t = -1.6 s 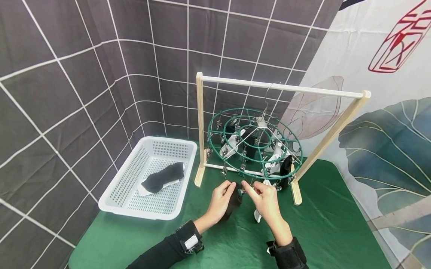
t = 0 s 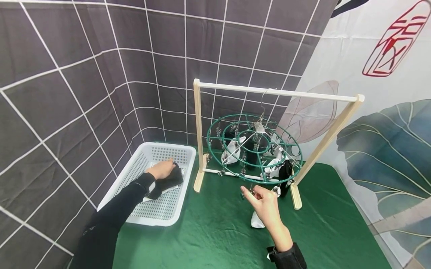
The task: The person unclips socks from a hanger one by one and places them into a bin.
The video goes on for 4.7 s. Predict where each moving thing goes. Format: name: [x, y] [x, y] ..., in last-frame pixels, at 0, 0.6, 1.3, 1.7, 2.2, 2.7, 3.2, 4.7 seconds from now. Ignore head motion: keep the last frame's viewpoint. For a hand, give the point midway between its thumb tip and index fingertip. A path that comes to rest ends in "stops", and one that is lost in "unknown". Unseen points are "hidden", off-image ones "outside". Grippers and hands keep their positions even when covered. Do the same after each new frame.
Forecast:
white sock: [257, 219] [257, 219] [257, 219] [257, 219] [257, 219] [257, 219] [234, 217] [214, 216]
left hand: [176, 163] [173, 169] [174, 170] [201, 152] [254, 181] [242, 177] [241, 167] [231, 171]
right hand: [253, 197] [255, 197] [254, 197] [251, 197] [248, 201] [269, 196] [246, 198] [241, 196]

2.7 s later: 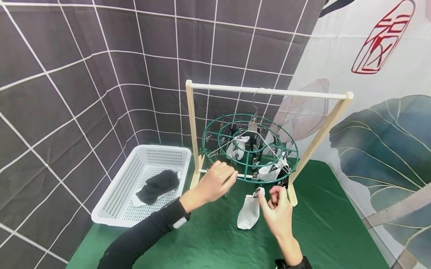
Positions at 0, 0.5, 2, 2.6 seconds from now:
white sock: [249, 211] [227, 216] [210, 216] [216, 208]
left hand: [237, 177] [235, 167] [226, 171] [218, 192]
right hand: [264, 195] [241, 198] [236, 196] [238, 195]

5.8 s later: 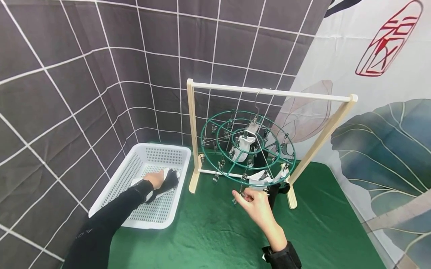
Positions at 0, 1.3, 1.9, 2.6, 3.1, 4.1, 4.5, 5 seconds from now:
black sock: [273, 195] [273, 195] [273, 195] [273, 195] [243, 211] [224, 212] [225, 209] [222, 212]
right hand: [245, 199] [254, 202] [248, 195] [238, 196] [256, 191] [239, 193] [237, 194] [248, 200]

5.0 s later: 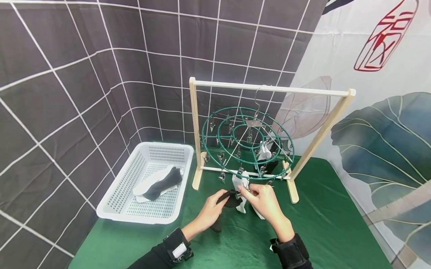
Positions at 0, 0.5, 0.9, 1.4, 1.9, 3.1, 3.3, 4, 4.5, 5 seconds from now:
black sock: [226, 204] [227, 198] [199, 174] [168, 182] [174, 179] [173, 186] stops
white sock: [240, 191] [240, 191] [240, 191] [240, 191] [240, 191] [240, 191] [240, 191] [240, 191] [236, 189] [230, 201]
left hand: [234, 198] [230, 194] [201, 170] [172, 167] [175, 173] [192, 163] [203, 158] [233, 159] [233, 160] [211, 164]
right hand: [251, 195] [251, 195] [253, 194] [252, 194] [250, 194] [253, 194] [253, 194] [249, 194] [241, 176] [241, 179]

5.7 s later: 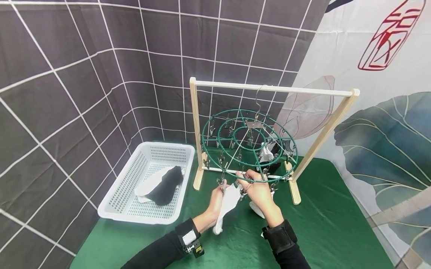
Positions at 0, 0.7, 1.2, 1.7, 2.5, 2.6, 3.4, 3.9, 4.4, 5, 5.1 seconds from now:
white sock: [228, 205] [223, 201] [198, 179] [186, 177] [171, 174] [171, 175] [157, 177] stops
white sock: [258, 208] [258, 208] [258, 208] [258, 208] [258, 208] [258, 208] [258, 208] [258, 208] [258, 208] [246, 196] [243, 197]
left hand: [232, 185] [227, 184] [198, 162] unknown
right hand: [244, 180] [246, 179] [248, 181] [248, 181] [249, 182] [250, 181] [249, 183] [247, 181] [248, 185] [260, 185] [258, 187]

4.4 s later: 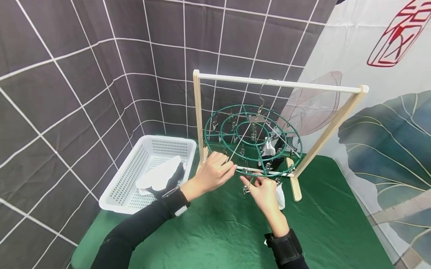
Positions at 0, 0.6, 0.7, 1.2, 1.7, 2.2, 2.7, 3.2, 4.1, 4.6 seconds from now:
white sock: [279, 197] [255, 200] [252, 201] [241, 207] [241, 205] [235, 206] [229, 203] [226, 202] [225, 200] [207, 186]
left hand: [235, 168] [228, 162] [229, 160] [246, 171] [243, 172] [236, 170] [230, 164] [216, 172] [229, 185] [212, 165]
right hand: [250, 181] [262, 182] [260, 184] [249, 188] [249, 186] [248, 193] [245, 189] stops

